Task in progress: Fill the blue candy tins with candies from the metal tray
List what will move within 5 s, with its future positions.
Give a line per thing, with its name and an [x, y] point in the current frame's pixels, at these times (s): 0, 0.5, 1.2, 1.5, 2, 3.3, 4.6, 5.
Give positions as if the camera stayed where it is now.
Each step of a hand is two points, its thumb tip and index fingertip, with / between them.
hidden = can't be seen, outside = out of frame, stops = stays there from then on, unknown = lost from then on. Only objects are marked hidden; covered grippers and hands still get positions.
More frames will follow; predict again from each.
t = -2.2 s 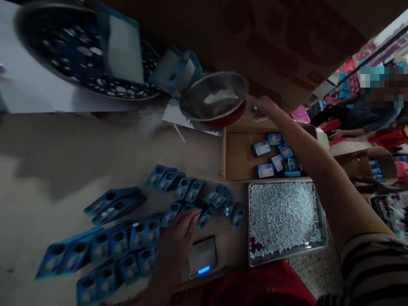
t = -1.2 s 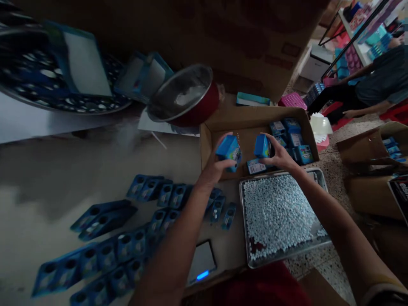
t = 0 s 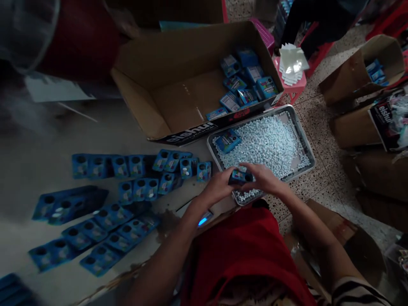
blue candy tin: [240, 176] [234, 162] [249, 160] [253, 157] [253, 154] [243, 161] [246, 158] [238, 160]
handful of white candies: hidden [268, 147] [274, 149] [276, 149] [272, 148] [273, 148] [278, 149] [275, 150]
left hand: [241, 185]/[239, 173] [233, 168]/[232, 159] [247, 165]/[250, 154] [251, 162]/[254, 152] [251, 159]/[254, 150] [247, 164]/[242, 156] [250, 162]/[246, 153] [243, 162]/[237, 155]
right hand: [244, 184]/[240, 163] [262, 146]/[266, 139] [284, 138]/[273, 141] [291, 136]/[278, 138] [289, 138]/[272, 143] [277, 137]/[271, 143] [281, 141]/[277, 142] [250, 158]/[256, 149]

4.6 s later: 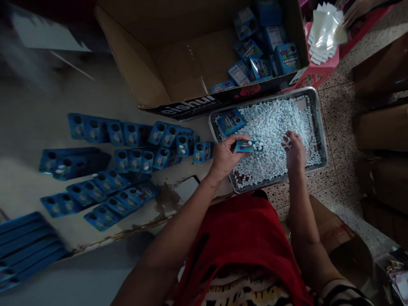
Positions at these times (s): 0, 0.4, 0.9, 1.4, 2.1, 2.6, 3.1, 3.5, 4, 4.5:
blue candy tin: [248, 147] [239, 148] [236, 158] [247, 158] [195, 183] [178, 166] stops
blue candy tin: [230, 122] [230, 122] [230, 122] [230, 122] [230, 122] [230, 122] [233, 124] [235, 134] [253, 140] [253, 140]
handful of white candies: [288, 142] [284, 143] [278, 145] [271, 156] [291, 153] [285, 148] [279, 143] [274, 138] [269, 140] [269, 139]
left hand: [252, 151]/[249, 140] [244, 151]/[238, 141] [236, 165]/[229, 153] [256, 163]/[251, 151] [198, 187]/[191, 178] [182, 169]/[176, 167] [237, 136]/[228, 116] [240, 140]/[229, 130] [258, 140]/[254, 135] [251, 153]/[265, 120]
right hand: [292, 133]/[288, 133] [254, 147]/[262, 137] [283, 133]/[278, 139] [277, 137]/[272, 151] [296, 138]/[294, 147] [275, 139]/[280, 136] [250, 131]/[252, 125] [276, 123]/[272, 130] [275, 127]/[270, 131] [277, 128]/[266, 137]

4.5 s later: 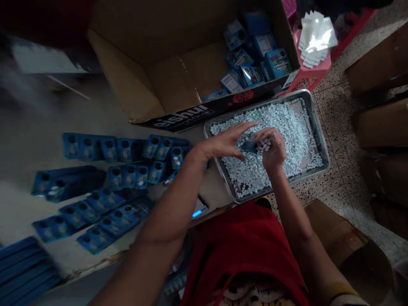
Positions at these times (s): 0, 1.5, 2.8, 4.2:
blue candy tin: [250, 146] [242, 146] [257, 147] [222, 184]
handful of white candies: [265, 144] [272, 139] [277, 142] hidden
left hand: [249, 160]/[262, 125] [245, 151]/[244, 140] [263, 153]/[256, 142] [225, 191]/[211, 180]
right hand: [273, 132]/[262, 142] [288, 123]/[272, 129] [283, 126]/[279, 133] [269, 137]/[272, 141]

